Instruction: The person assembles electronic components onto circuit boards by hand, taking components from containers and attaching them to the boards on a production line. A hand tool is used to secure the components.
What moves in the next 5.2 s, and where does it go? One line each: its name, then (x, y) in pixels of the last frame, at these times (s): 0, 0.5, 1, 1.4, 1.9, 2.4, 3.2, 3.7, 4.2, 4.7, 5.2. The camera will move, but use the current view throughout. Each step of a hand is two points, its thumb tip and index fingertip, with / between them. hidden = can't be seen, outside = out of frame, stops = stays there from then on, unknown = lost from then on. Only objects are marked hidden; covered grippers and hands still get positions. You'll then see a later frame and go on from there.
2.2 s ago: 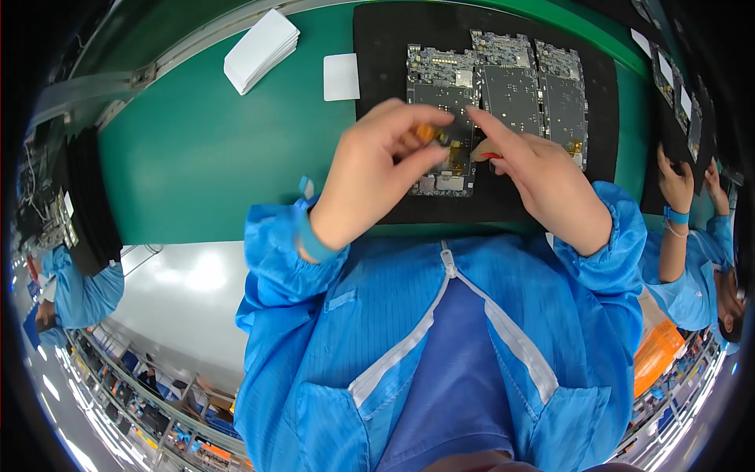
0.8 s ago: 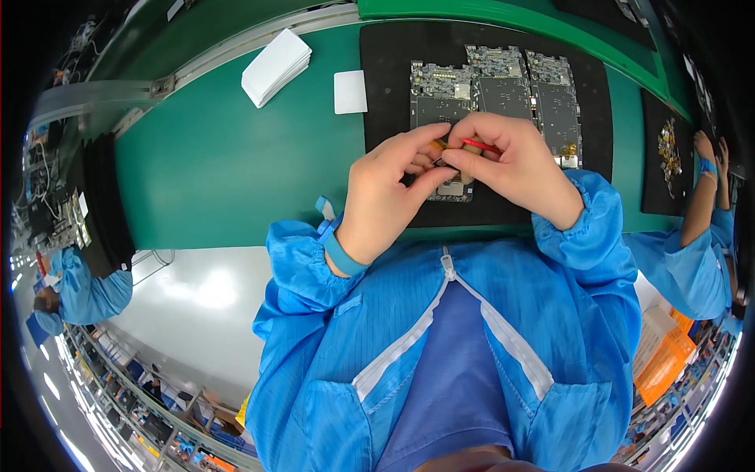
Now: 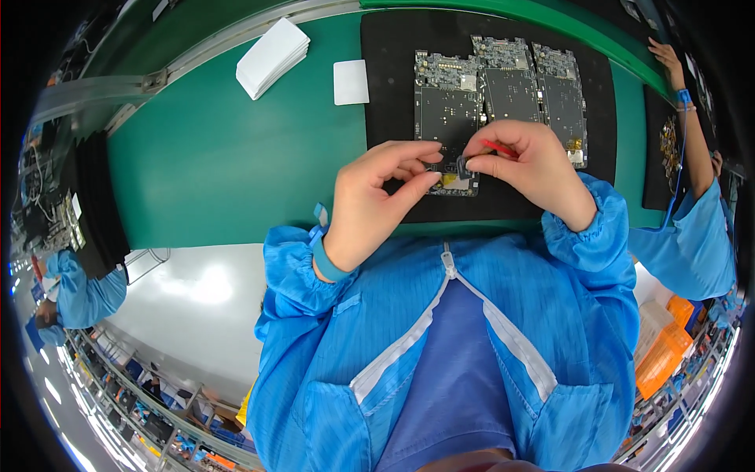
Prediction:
red hand tool: (498, 147) (466, 155) (457, 154) (457, 158) (472, 156) (468, 160) (456, 169) (474, 173) (466, 175) (473, 173) (479, 170)
small gold flex-cable component: (455, 172) (444, 176) (438, 181) (436, 181) (436, 181) (437, 181) (437, 182) hidden hidden hidden hidden
left hand: (432, 179)/(435, 147) (420, 186)/(429, 165) (421, 183)/(428, 159) (422, 185)/(438, 151) (422, 185)/(438, 151) (423, 185)/(438, 154) (424, 185)/(438, 153) (422, 212)/(428, 195) (437, 205)/(431, 190) (440, 202)/(433, 192) (430, 193)/(421, 173)
right hand: (473, 163)/(471, 152) (464, 162)/(463, 151) (456, 163)/(463, 156) (462, 164)/(462, 155) (467, 163)/(466, 156) (467, 166)/(467, 158) (467, 177)/(467, 170) (487, 180)/(482, 165) (487, 196)/(478, 179) (479, 200)/(473, 187) (495, 182)/(481, 157)

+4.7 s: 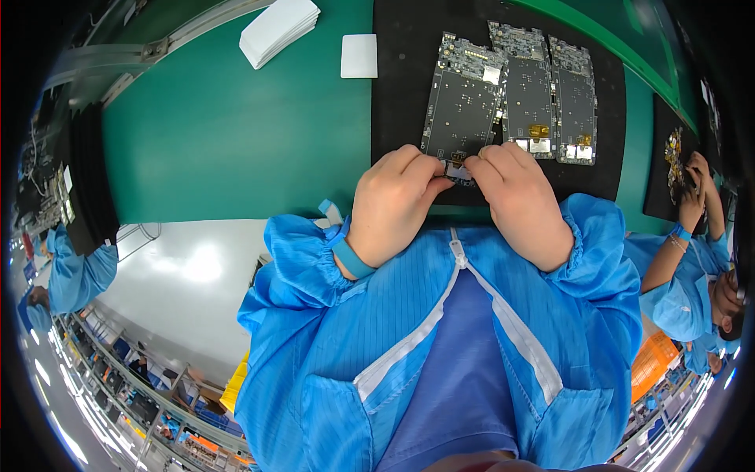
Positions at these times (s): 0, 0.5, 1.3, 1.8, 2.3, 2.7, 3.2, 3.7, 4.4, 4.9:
red hand tool: (480, 156) (487, 155) (574, 110) (510, 53) (474, 50) (501, 56) (505, 57) (473, 61) (527, 69) (523, 52)
dark circuit board: (464, 109) (464, 110) (464, 110) (464, 110) (460, 114) (467, 118) (468, 117) (457, 121) (466, 137) (466, 137)
white chip card: hidden hidden hidden (280, 22) (275, 14) (386, 82) (395, 96) (392, 103) stops
white chip card: hidden hidden hidden hidden hidden (269, 15) (269, 15) (269, 15) (244, 11) (434, 62)
left hand: (443, 185)/(436, 173) (434, 174)/(428, 152) outside (287, 35)/(250, 21) (257, 22)/(246, 14) (357, 71)/(346, 50) (366, 86)/(355, 65) (365, 74)/(327, 43) (233, 29)/(233, 29) (415, 115)/(432, 84)
right hand: (484, 186)/(479, 171) (502, 169)/(490, 141) (579, 120)/(576, 103) (498, 62)/(498, 53) (466, 77)/(458, 40) (471, 91)/(462, 40) (473, 95)/(462, 40) (454, 91)/(440, 43) (510, 87)/(503, 54) (506, 67)/(503, 23)

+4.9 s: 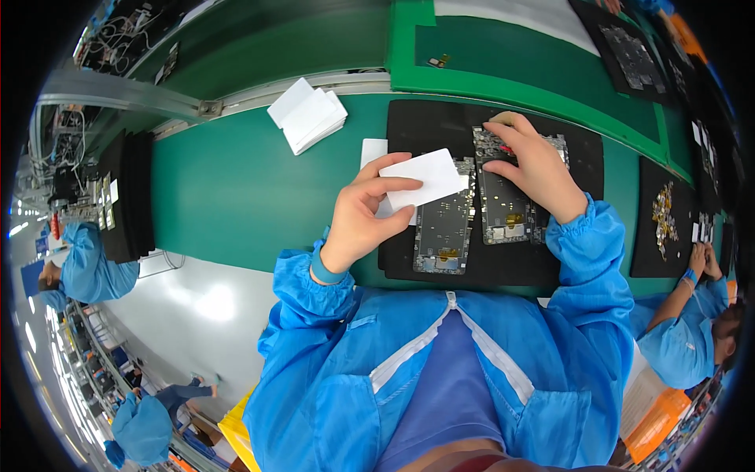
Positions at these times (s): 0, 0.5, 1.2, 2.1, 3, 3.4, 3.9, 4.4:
red hand tool: (506, 150) (544, 155) (538, 163) (569, 162) (604, 168) (599, 172) (593, 177) hidden
dark circuit board: (500, 189) (518, 196) (509, 202) (511, 208) stops
dark circuit board: (550, 177) (550, 177) (550, 177) (550, 194) (575, 200) (574, 202) (563, 205) (561, 192)
white chip card: (421, 178) (467, 186) (466, 198) (465, 182) stops
white chip card: (291, 103) (291, 103) (291, 103) (266, 99) (535, 176) stops
left hand: (413, 211)/(425, 189) (450, 194)/(439, 151) (473, 207)/(466, 172) (264, 101)/(249, 104) (533, 184)/(534, 151) (541, 190)/(543, 159) (437, 173)/(416, 130) (420, 255)/(383, 216)
right hand: (491, 164)/(490, 125) (515, 172)/(518, 133) (506, 179)/(507, 137) (550, 168)/(554, 141) (579, 180)/(587, 150) (580, 180)/(589, 151) (574, 177)/(583, 151) (585, 209)/(596, 196)

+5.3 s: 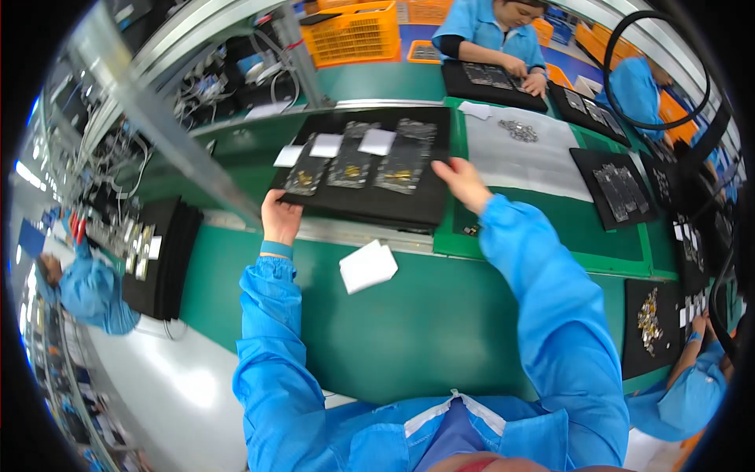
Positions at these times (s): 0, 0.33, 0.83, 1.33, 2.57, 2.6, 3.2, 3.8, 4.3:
dark circuit board: (309, 165) (291, 165) (272, 163) stops
dark circuit board: (354, 155) (323, 157) (300, 156) stops
dark circuit board: (407, 156) (358, 157) (331, 154) stops
white chip card: (288, 156) (274, 158) (257, 159) stops
white chip card: (326, 145) (301, 149) (281, 149) stops
white chip card: (376, 142) (340, 146) (315, 145) stops
black foam tray: (362, 165) (337, 158) (316, 159) stops
black foam tray: hidden hidden (695, 253) (692, 256) (689, 260) (689, 261) (667, 282) (549, 356) (524, 347)
left hand: (281, 190)/(285, 187) (268, 175)/(273, 173) (324, 277)/(325, 253) (439, 331)/(446, 316) (651, 294)/(639, 282) (663, 286)/(644, 275) (639, 281)/(638, 262) (445, 353)/(458, 321) (436, 362)/(428, 330)
right hand: (434, 162)/(443, 162) (380, 164)/(394, 171) (599, 223)/(619, 224) (672, 261)/(671, 268) (683, 285)/(680, 293) (681, 285)/(677, 293) (694, 323)/(682, 323) (586, 386)/(589, 368) (581, 380)/(601, 364)

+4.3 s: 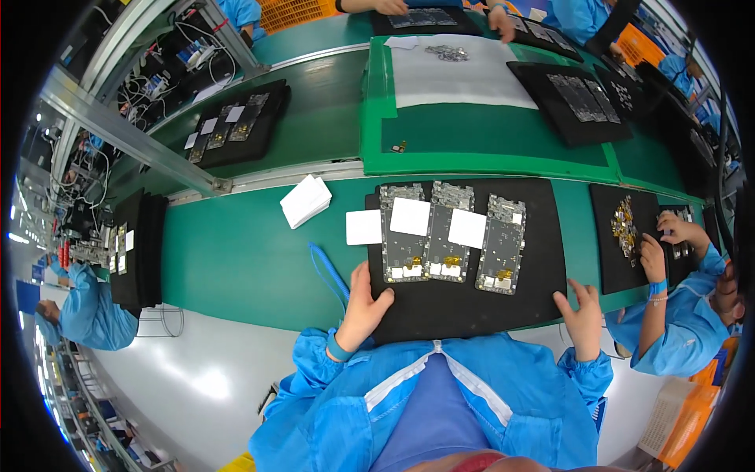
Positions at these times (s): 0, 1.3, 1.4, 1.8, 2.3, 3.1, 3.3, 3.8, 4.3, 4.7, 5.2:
red hand tool: hidden hidden hidden hidden (514, 203) (440, 198) (457, 197) (450, 202) (442, 207) hidden hidden
black foam tray: (465, 256) (237, 108) (235, 103) (215, 124) (216, 127) (216, 127) (216, 127) (216, 127) (216, 127) hidden hidden
dark circuit board: hidden (434, 243) (434, 243) (434, 243) (434, 243) (428, 236) (431, 235) (428, 235) (417, 237) (422, 243) (422, 243)
dark circuit board: hidden hidden hidden (485, 255) (485, 255) (485, 255) (485, 255) (485, 255) (485, 255) (478, 244) (479, 240)
white chip card: (306, 201) (306, 201) (306, 201) (306, 201) (306, 201) (354, 241) (373, 235) (378, 230) (384, 237) (379, 233) (379, 233)
white chip card: hidden hidden hidden hidden hidden (308, 199) (308, 199) (308, 199) (308, 199) (310, 195) (425, 232)
left hand: (389, 289)/(374, 256) (258, 130)/(236, 119) (249, 126)/(230, 119) (190, 151)/(186, 158) (270, 133)/(259, 120) (345, 236)/(338, 212) (372, 236)/(362, 211) (377, 227)/(369, 209) (402, 240)/(389, 215) (315, 199)/(289, 191) (412, 225)/(406, 211)
right hand: (557, 298)/(579, 279) (312, 105)/(321, 102) (309, 97)/(319, 98) (387, 135)/(382, 116) (489, 213)/(481, 201) (424, 213)/(424, 187) (431, 216)/(433, 187) (431, 217)/(431, 185) (420, 220)/(413, 185) (456, 217)/(458, 182) (472, 220)/(469, 189)

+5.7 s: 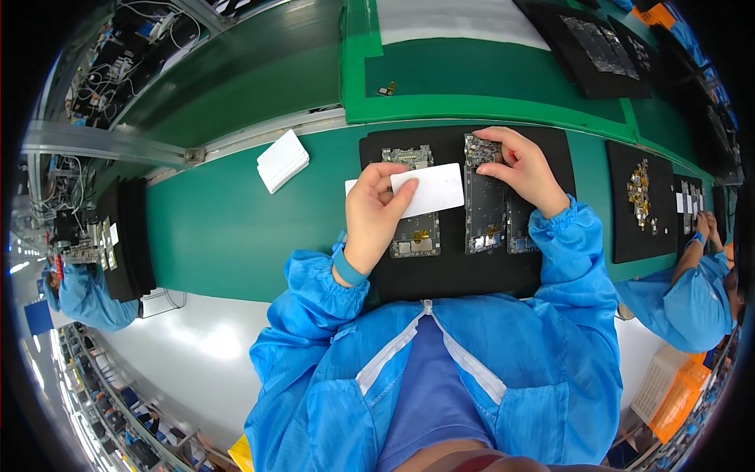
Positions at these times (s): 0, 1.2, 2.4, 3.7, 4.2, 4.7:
black foam tray: (467, 214) (467, 214) (467, 214) (481, 222) (447, 153) (355, 116)
black foam tray: hidden hidden hidden hidden (463, 256) (517, 224)
dark circuit board: (414, 218) (414, 218) (414, 218) (415, 202) (322, 140) (234, 154)
dark circuit board: (485, 196) (501, 191) (501, 191) (503, 235) (440, 130) (309, 107)
dark circuit board: (521, 218) (533, 200) (536, 208) (546, 227) (543, 153) (414, 94)
white chip card: (352, 188) (352, 188) (352, 188) (363, 191) (276, 142) (205, 168)
white chip card: (427, 190) (431, 187) (431, 187) (442, 176) (351, 94) (245, 108)
white chip card: (283, 159) (284, 147) (494, 198) (498, 183) (453, 96) (324, 81)
left hand: (414, 184)/(404, 168) (261, 154)/(254, 150) (496, 206)/(491, 166) (395, 248)/(389, 202) (318, 219)/(322, 178) (242, 226)/(251, 200)
right hand: (482, 172)/(476, 134) (534, 180)/(534, 150) (530, 187)/(531, 154) (585, 266)/(564, 253) (499, 274)/(514, 290) (558, 293)/(550, 273)

